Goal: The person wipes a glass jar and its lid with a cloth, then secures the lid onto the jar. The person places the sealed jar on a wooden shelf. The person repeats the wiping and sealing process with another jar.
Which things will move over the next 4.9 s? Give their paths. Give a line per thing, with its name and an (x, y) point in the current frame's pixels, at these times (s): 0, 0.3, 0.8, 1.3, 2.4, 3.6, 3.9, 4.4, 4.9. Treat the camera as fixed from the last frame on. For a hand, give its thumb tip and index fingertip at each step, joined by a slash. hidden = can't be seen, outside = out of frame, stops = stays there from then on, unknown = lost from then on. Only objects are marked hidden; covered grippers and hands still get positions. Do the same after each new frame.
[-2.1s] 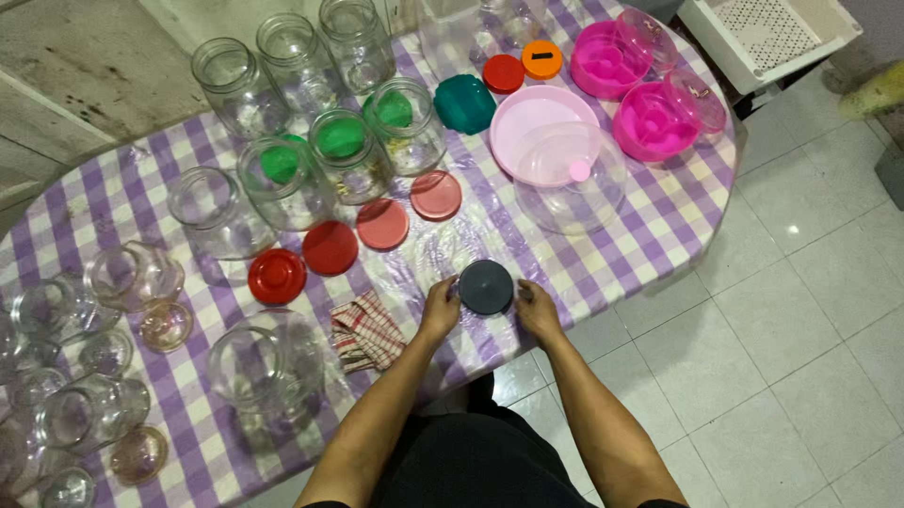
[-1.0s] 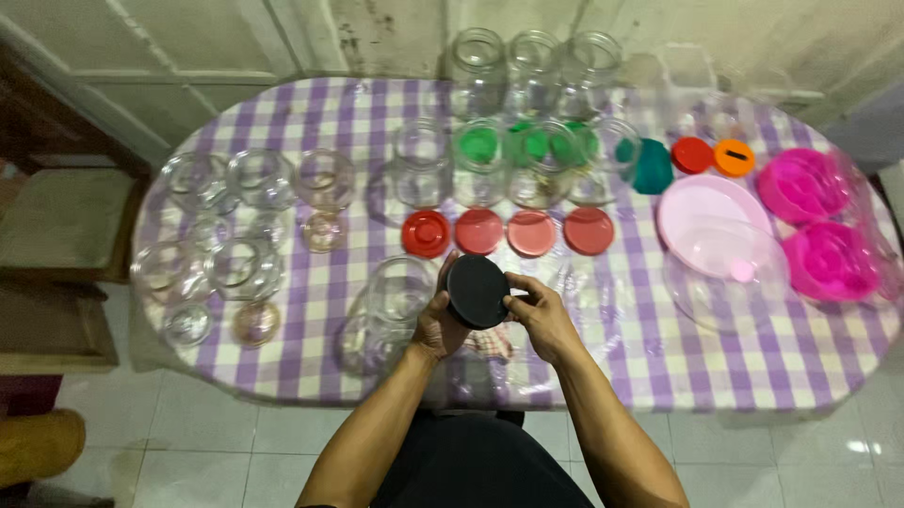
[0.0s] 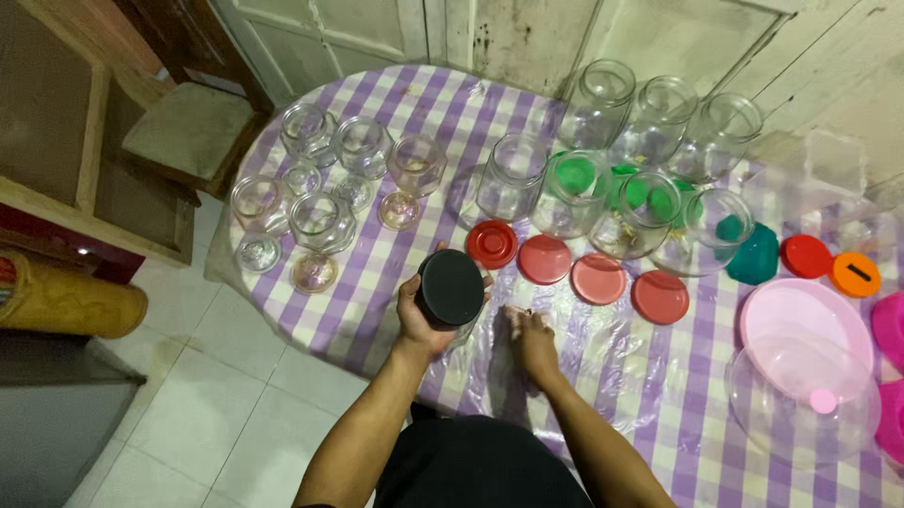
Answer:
black round jar lid: (451, 286) (478, 285) (489, 291) (503, 309) (507, 313) (475, 283) (507, 319) (502, 323) (502, 334)
red and white checkered cloth: (517, 316) (520, 274) (493, 305) (476, 316) (470, 322) (488, 299) (509, 263) (497, 266) (483, 273)
left hand: (413, 274)/(443, 241) (442, 267)/(472, 247) (471, 273)/(508, 271) (474, 306)/(509, 293) (480, 306)/(510, 296) (439, 274)/(469, 247) (492, 310)/(497, 267) (479, 306)/(497, 277) (478, 299)/(509, 294)
right hand: (515, 331)/(521, 311) (530, 304)/(525, 274) (506, 335)/(487, 315) (485, 359)/(465, 339) (477, 359)/(454, 335) (489, 319)/(482, 294) (508, 270)/(510, 251) (496, 287)/(498, 260) (488, 300)/(482, 276)

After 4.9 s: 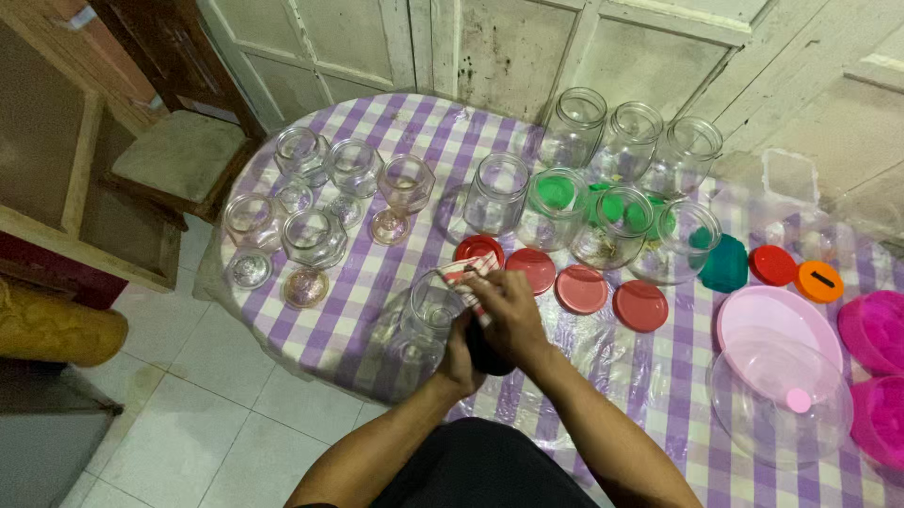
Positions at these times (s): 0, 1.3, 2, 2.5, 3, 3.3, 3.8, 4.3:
black round jar lid: (490, 341) (458, 294) (471, 327) (459, 285) (451, 287) (475, 326) (481, 338) (492, 355)
red and white checkered cloth: (470, 278) (467, 318) (465, 293) (451, 309) (451, 312) (470, 281) (461, 294) (448, 321)
left hand: (467, 308)/(496, 303) (426, 281)/(461, 265) (454, 296)/(484, 289) (425, 283)/(450, 256) (415, 289)/(443, 262) (450, 305)/(478, 285) (453, 298)/(486, 290) (469, 309)/(510, 310)
right hand: (475, 305)/(470, 281) (471, 342)/(461, 318) (464, 320)/(462, 293) (463, 337)/(454, 307) (466, 338)/(455, 310) (482, 311)/(476, 279) (477, 321)/(468, 295) (476, 346)/(455, 323)

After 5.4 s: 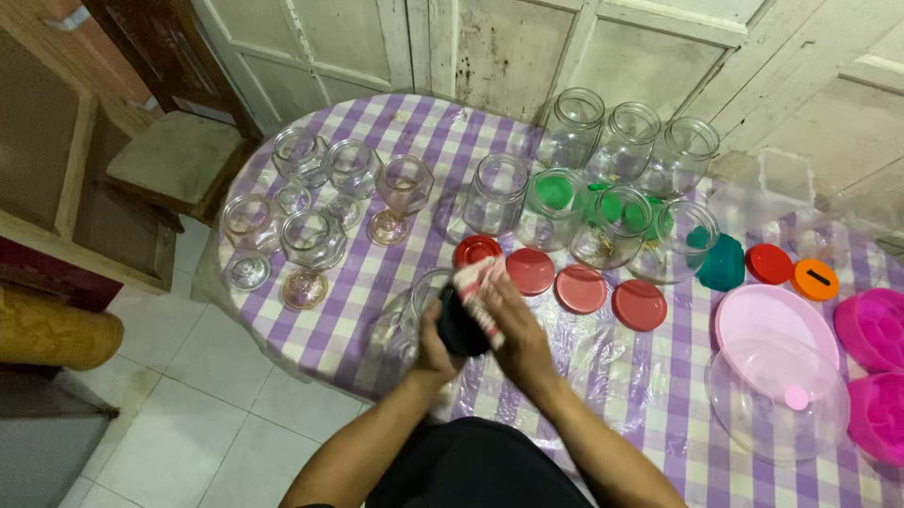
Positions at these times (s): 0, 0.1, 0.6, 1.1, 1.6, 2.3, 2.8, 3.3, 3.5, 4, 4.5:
black round jar lid: (463, 319) (448, 293) (461, 287) (465, 291) (451, 291) (493, 318) (471, 323) (476, 336) (461, 327) (445, 324) (457, 309)
red and white checkered cloth: (479, 291) (462, 314) (442, 322) (440, 324) (462, 318) (444, 334) (471, 299) (511, 301) (511, 330) (513, 369) (513, 369)
left hand: (433, 299)/(469, 281) (412, 289)/(441, 261) (432, 287)/(460, 266) (432, 289)/(462, 271) (421, 282)/(454, 266) (460, 308)/(490, 299) (450, 297)/(479, 284) (449, 313)/(481, 307) (428, 303)/(464, 287) (410, 302)/(447, 285) (411, 298)/(444, 293)
right hand: (489, 324)/(481, 295) (476, 344)/(467, 317) (455, 347)/(445, 319) (455, 343)/(441, 316) (471, 347)/(460, 321) (466, 356)/(449, 335) (482, 325)/(479, 296) (513, 310)/(512, 288) (519, 340)/(515, 316) (489, 337)/(495, 298) (452, 357)/(435, 277)

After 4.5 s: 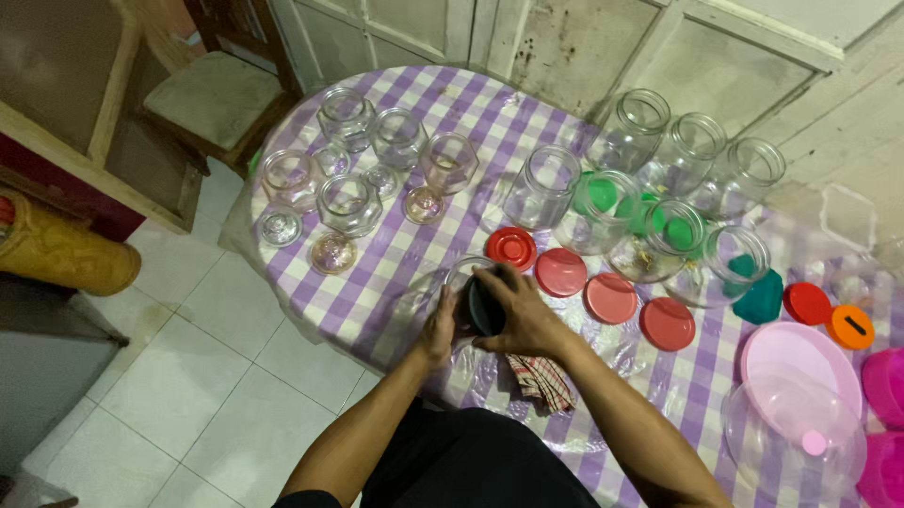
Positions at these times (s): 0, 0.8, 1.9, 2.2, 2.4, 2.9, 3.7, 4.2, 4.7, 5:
black round jar lid: (493, 302) (474, 284) stops
left hand: (444, 282)/(476, 282) (480, 324)/(450, 258) (490, 318)/(460, 267) (491, 323)/(453, 263) (491, 317)/(457, 265) (491, 316)/(458, 266) (487, 324)/(458, 262) (486, 322)/(463, 262) (494, 329)/(455, 271) (475, 323)/(468, 257)
right hand: (481, 349)/(476, 266) (474, 333)/(447, 260) (474, 323)/(448, 263) (456, 317)/(468, 246) (473, 326)/(448, 261) (474, 330)/(451, 265) (455, 301)/(488, 248) (457, 311)/(479, 252) (467, 325)/(468, 262) (471, 324)/(465, 247)

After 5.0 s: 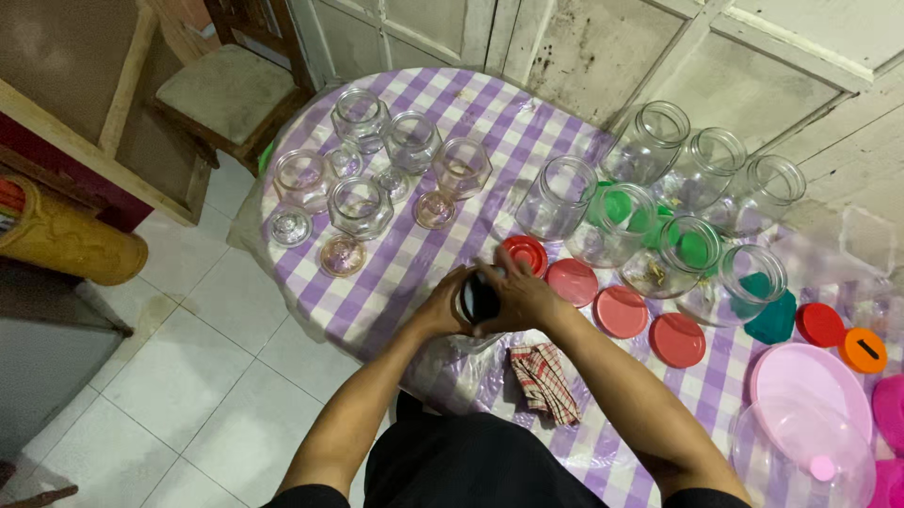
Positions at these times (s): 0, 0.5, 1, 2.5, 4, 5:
left hand: (483, 334)/(477, 266) (493, 340)/(480, 274) (497, 343)/(470, 277) (491, 338)/(481, 286) (494, 341)/(481, 280) (500, 345)/(470, 282)
right hand: (479, 335)/(475, 257) (475, 331)/(486, 259) (467, 325)/(491, 261) (478, 340)/(465, 280) (473, 329)/(484, 265) (462, 320)/(494, 269)

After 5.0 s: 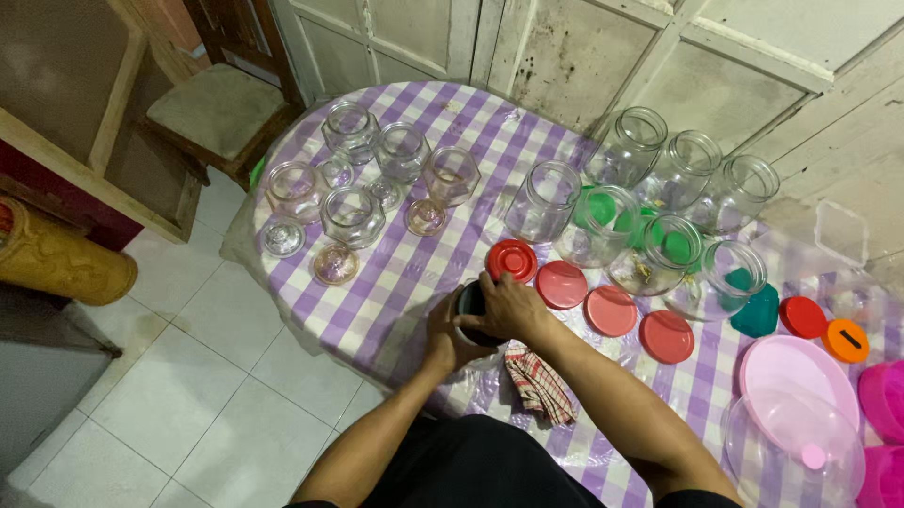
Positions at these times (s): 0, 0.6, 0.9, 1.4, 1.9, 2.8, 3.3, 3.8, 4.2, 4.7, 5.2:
left hand: (494, 348)/(463, 287) (492, 349)/(458, 287) (475, 343)/(469, 283) (480, 344)/(471, 289) (487, 348)/(463, 285) (493, 349)/(465, 287) (494, 349)/(466, 289) (491, 355)/(456, 287) (493, 352)/(455, 283) (486, 345)/(458, 280) (486, 345)/(461, 278)
right hand: (456, 324)/(486, 273) (456, 323)/(487, 276) (477, 351)/(449, 284) (478, 349)/(459, 275) (466, 337)/(471, 271) (476, 344)/(463, 279) (487, 353)/(453, 283) (479, 347)/(465, 269) (460, 333)/(487, 273) (464, 338)/(465, 276) (480, 347)/(451, 286)

